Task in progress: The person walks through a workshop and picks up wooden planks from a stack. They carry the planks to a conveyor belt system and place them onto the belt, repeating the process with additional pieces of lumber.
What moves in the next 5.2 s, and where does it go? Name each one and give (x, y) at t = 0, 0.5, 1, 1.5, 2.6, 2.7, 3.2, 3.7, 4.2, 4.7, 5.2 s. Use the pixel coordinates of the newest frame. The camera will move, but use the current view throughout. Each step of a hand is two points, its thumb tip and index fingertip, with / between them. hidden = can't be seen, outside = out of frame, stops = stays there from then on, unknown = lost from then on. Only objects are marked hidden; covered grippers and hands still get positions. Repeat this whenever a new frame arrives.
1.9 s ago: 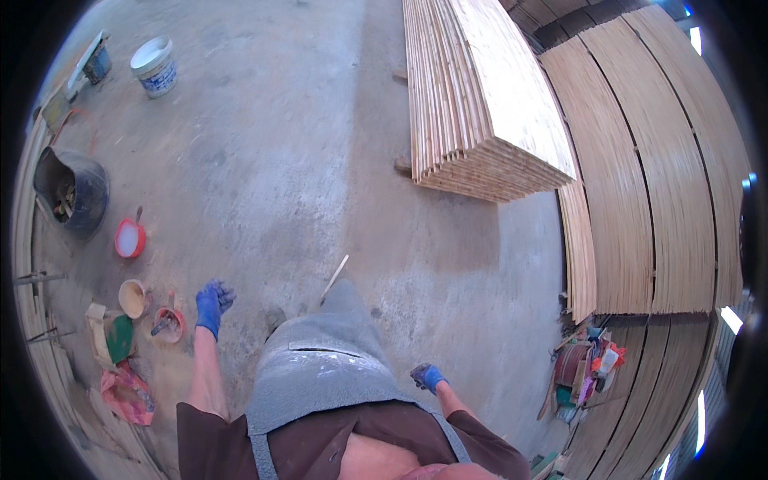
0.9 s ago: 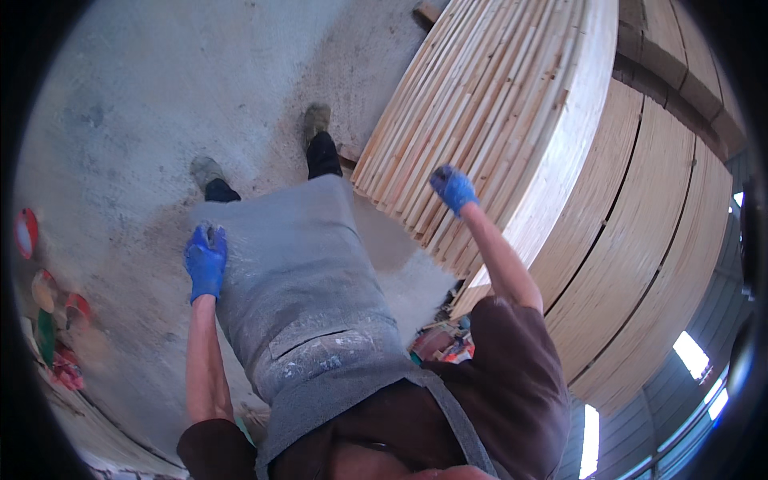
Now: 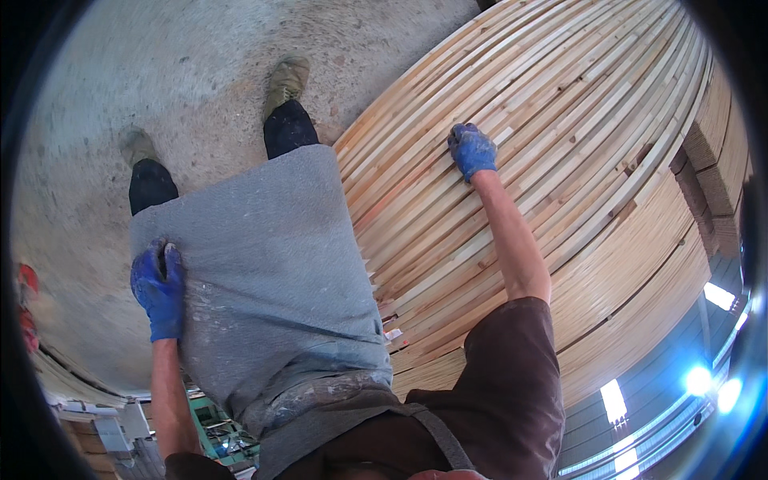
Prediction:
left hand: (170, 249)/(163, 243) (170, 251)/(162, 244) (169, 248)/(162, 242) (170, 246)/(162, 240) (170, 250)/(162, 241) (169, 250)/(162, 241) (166, 252)/(159, 243) (137, 259)/(134, 248) (104, 261)/(102, 245) (99, 267)/(97, 253) (99, 251)/(98, 238)
right hand: (453, 138)/(456, 136) (455, 142)/(456, 140) (462, 128)/(467, 125) (459, 130)/(465, 127) (454, 137)/(463, 135) (455, 137)/(462, 135) (441, 148)/(444, 142) (342, 185)/(346, 185) (335, 161)/(337, 159) (323, 165)/(325, 165) (331, 170)/(334, 166)

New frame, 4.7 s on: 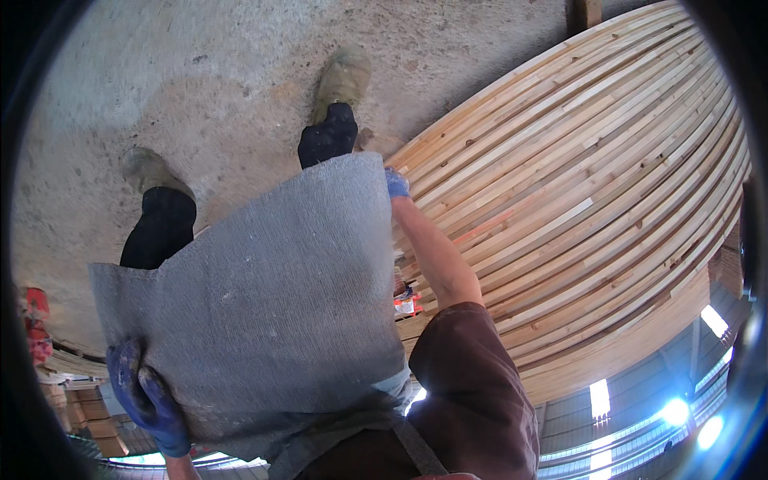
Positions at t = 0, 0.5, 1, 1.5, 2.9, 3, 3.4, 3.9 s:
left hand: (142, 372)/(131, 348) (141, 367)/(130, 341) (142, 367)/(131, 342) (140, 371)/(128, 343) (174, 351)/(166, 336) (176, 351)/(168, 336) (182, 352)/(176, 337) (168, 372)/(155, 348)
right hand: (376, 183)/(376, 180) (383, 185)/(385, 179) (396, 193)/(397, 186) (403, 201)/(405, 193) (426, 226)/(429, 217) (429, 232)/(431, 224) (434, 235)/(436, 230) (439, 247)/(439, 244)

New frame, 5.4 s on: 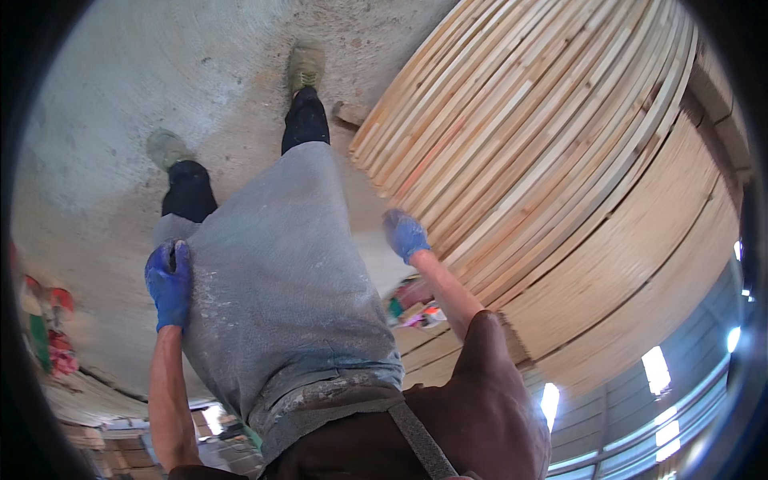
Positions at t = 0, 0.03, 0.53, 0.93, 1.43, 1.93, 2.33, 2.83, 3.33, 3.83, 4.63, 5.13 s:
small red marking crayon: hidden hidden (292, 137) (292, 137) (296, 162) (353, 181) (405, 200) hidden hidden hidden (398, 210) hidden
left hand: (183, 245)/(178, 244) (181, 242)/(177, 241) (193, 258)/(186, 258) (204, 256)/(198, 243) (195, 255)/(190, 240) (199, 256)/(189, 251) (203, 267)/(196, 265) (199, 268)/(192, 265) (195, 278)/(191, 273) (192, 279)/(188, 276) stops
right hand: (385, 224)/(386, 222) (374, 232)/(376, 230) (289, 250)/(286, 254) (280, 158)/(286, 160) (281, 164)/(286, 165) (340, 267)/(341, 266) (401, 216)/(402, 205) (401, 221)/(403, 205) (397, 225)/(397, 214) (390, 221)/(392, 214) (397, 226)/(398, 216) (402, 230)/(404, 223)

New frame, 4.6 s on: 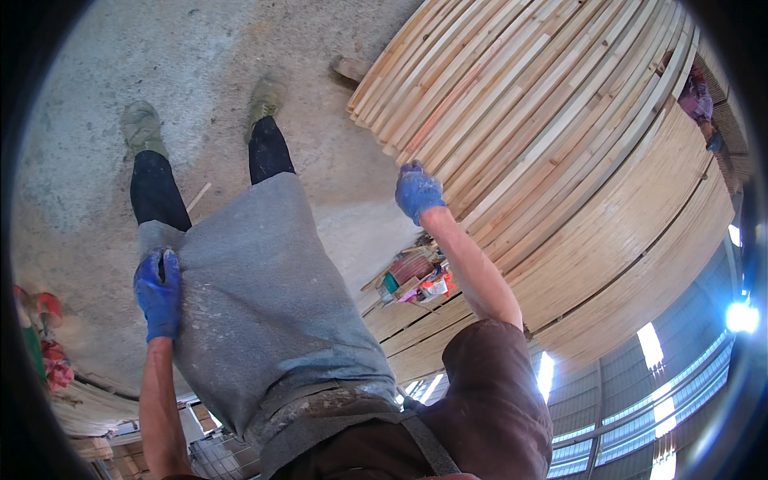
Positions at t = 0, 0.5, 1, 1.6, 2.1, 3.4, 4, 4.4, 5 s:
left hand: (169, 254)/(166, 253) (164, 252)/(160, 251) (163, 251)/(159, 249) (164, 250)/(160, 248) (164, 249)/(161, 249) (160, 247)/(158, 250) (161, 248)/(159, 248) (159, 249)/(157, 247) (149, 243)/(145, 244)
right hand: (406, 185)/(406, 174) (412, 189)/(412, 181) (407, 199)/(405, 190) (405, 187)/(403, 180) (412, 193)/(413, 187) (440, 226)/(444, 217) (466, 200)/(466, 196) (430, 244)/(430, 239) (439, 272)/(442, 267)

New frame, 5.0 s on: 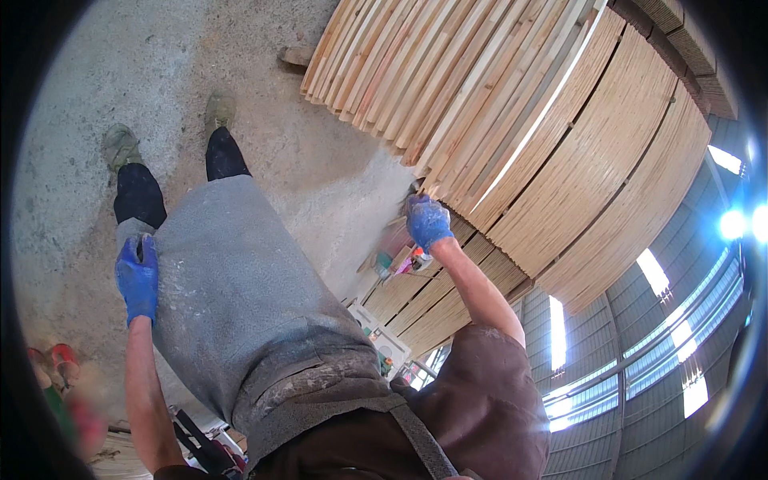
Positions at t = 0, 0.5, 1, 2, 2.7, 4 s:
small red marking crayon: hidden hidden hidden hidden (474, 199) (507, 150)
left hand: (147, 235)/(143, 240) (157, 235)/(152, 242) (157, 236)/(153, 244) (153, 228)/(146, 230) (155, 229)/(148, 229) (175, 307)/(157, 283)
right hand: (410, 210)/(413, 205) (409, 204)/(406, 193) (421, 198)/(421, 192) (449, 213)/(449, 206) (473, 209)/(477, 204) (507, 153)/(510, 151)

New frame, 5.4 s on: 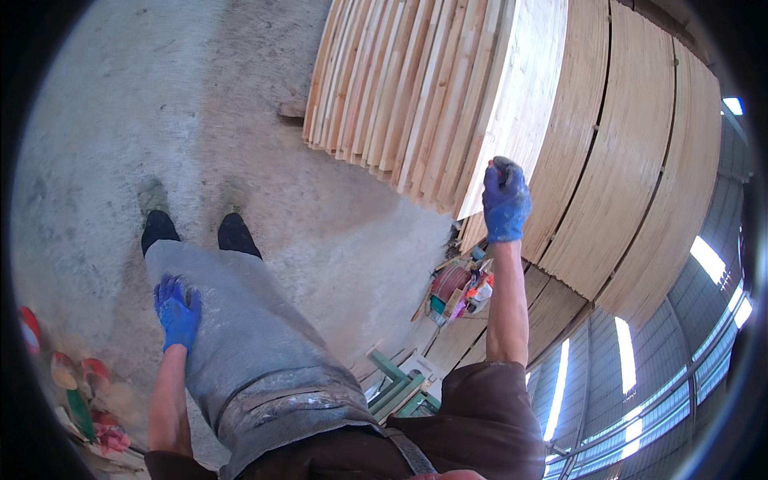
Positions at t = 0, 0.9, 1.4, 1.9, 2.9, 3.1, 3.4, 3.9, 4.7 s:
small red marking crayon: (491, 163) (338, 338) (291, 384) (303, 430) (315, 470) (319, 477) outside hidden hidden
left hand: (193, 293)/(182, 280) (174, 279)/(165, 265) (120, 285)/(120, 288) (202, 329)/(195, 322) (318, 471)/(316, 469) (320, 478)/(320, 476) outside (324, 475)/(328, 474) (265, 479)/(262, 477)
right hand: (491, 167)/(496, 163) (342, 332)/(344, 330) (289, 375)/(286, 381) (251, 405)/(249, 403) (312, 473)/(312, 470) (256, 461)/(255, 460) (214, 459)/(210, 457) outside outside

